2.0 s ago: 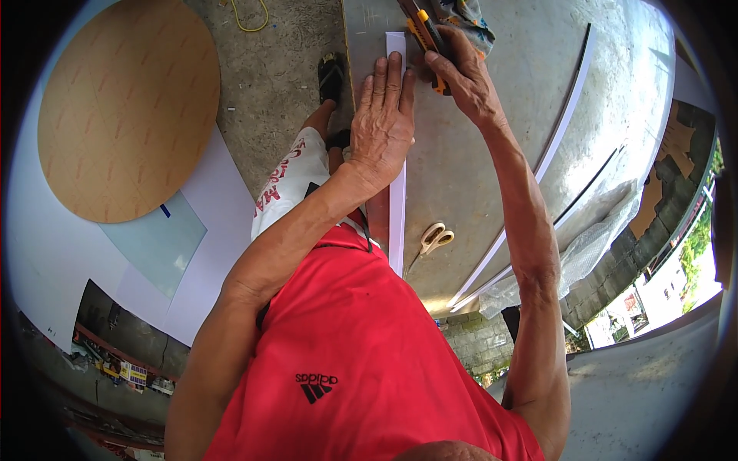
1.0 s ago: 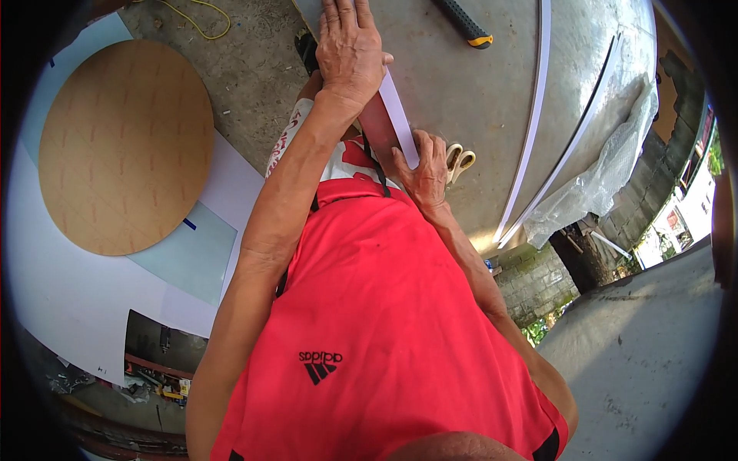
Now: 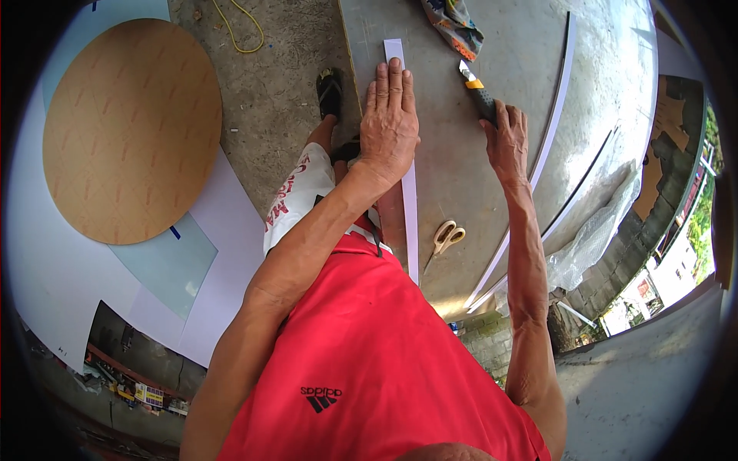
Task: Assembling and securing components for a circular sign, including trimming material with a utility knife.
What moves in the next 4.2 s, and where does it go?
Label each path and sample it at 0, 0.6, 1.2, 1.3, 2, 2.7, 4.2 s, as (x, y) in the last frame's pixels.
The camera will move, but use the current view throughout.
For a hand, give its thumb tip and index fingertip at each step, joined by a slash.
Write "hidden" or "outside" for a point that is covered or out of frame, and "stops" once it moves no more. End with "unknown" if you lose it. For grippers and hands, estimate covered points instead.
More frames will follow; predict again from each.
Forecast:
yellow and black utility knife: (480, 96) (420, 46) (419, 43) (416, 42) (450, 58) (424, 45) (472, 71)
left hand: (415, 131)/(405, 70) (406, 117)/(404, 77) (408, 138)/(405, 75) (406, 140)/(403, 75) (409, 143)/(402, 75) (408, 135)/(401, 73) (412, 134)/(402, 76)
right hand: (488, 118)/(498, 95) (445, 66)/(437, 40) (453, 65)/(424, 39) (456, 64)/(421, 38) (487, 87)/(458, 52) (447, 65)/(428, 34) (500, 94)/(483, 63)

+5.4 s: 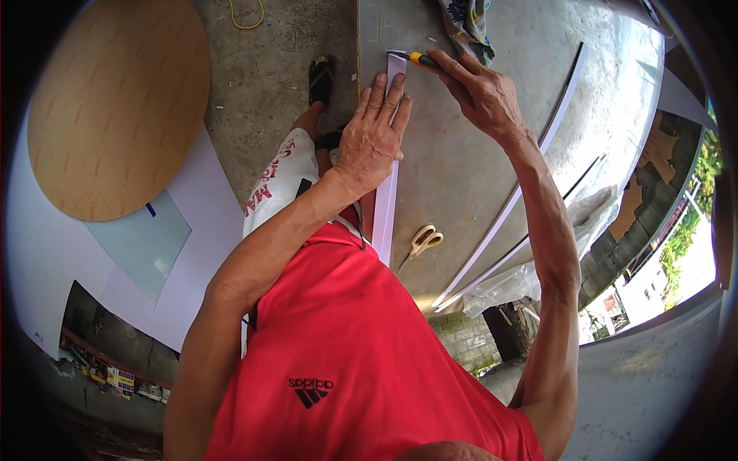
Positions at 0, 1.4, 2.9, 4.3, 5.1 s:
yellow and black utility knife: (426, 61) (475, 90) (486, 131) stops
stacked long white strips: (386, 194) (388, 197) (403, 229) (402, 223) (397, 219)
left hand: (400, 155)/(409, 99) (399, 151)/(409, 102) (388, 86)/(383, 81) (392, 109)/(422, 123) (403, 136)/(419, 141)
right hand: (446, 77)/(433, 50) (488, 116)/(485, 90) (390, 183)/(406, 175) (386, 273)/(412, 274) (382, 289)/(394, 286)

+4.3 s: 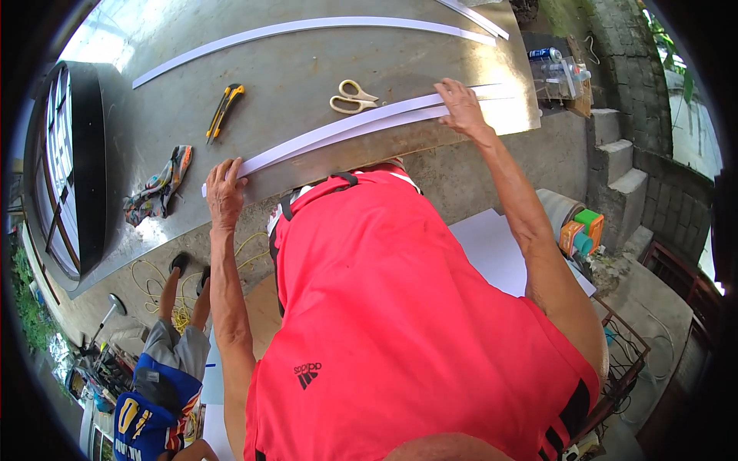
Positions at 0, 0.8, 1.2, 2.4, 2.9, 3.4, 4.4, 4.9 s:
stacked long white strips: (346, 127) (346, 131) (334, 134) (349, 141) (351, 142) (377, 134) (337, 141) (343, 144)
left hand: (243, 180)/(240, 159) (259, 163)/(259, 149) (226, 172)/(207, 169) (199, 189)/(185, 195) (325, 128)/(333, 108) (387, 118)/(393, 99) (433, 133)/(442, 112) (434, 132)/(438, 122)
right hand: (438, 116)/(434, 86) (467, 115)/(460, 102) (470, 113)/(462, 102) (458, 125)/(454, 114) (450, 129)/(445, 119) (450, 128)/(448, 121) (285, 93)/(274, 87) (252, 80)/(232, 75)

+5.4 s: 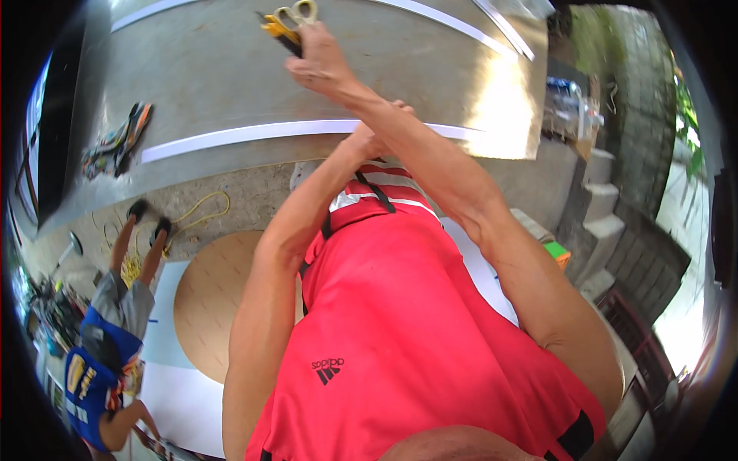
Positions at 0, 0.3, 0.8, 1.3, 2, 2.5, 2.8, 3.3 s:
yellow and black utility knife: (284, 35) (482, 123) (471, 114) (496, 158) (486, 153) (487, 151) (485, 151) (483, 160)
stacked long white strips: (317, 127) (341, 124) (374, 125) (391, 127) (398, 127) (404, 127) stops
left hand: (413, 139)/(417, 128) (407, 136)/(416, 126) (460, 141)/(472, 127) (454, 141)/(480, 136) (466, 142)/(481, 135) (479, 142)/(485, 135) stops
right hand: (298, 55)/(302, 44) (470, 128)/(480, 130) (462, 126)/(472, 126) (494, 156)/(489, 158) (481, 165)/(490, 158) (484, 165)/(490, 160) (483, 167)/(488, 162) (481, 175)/(488, 171)

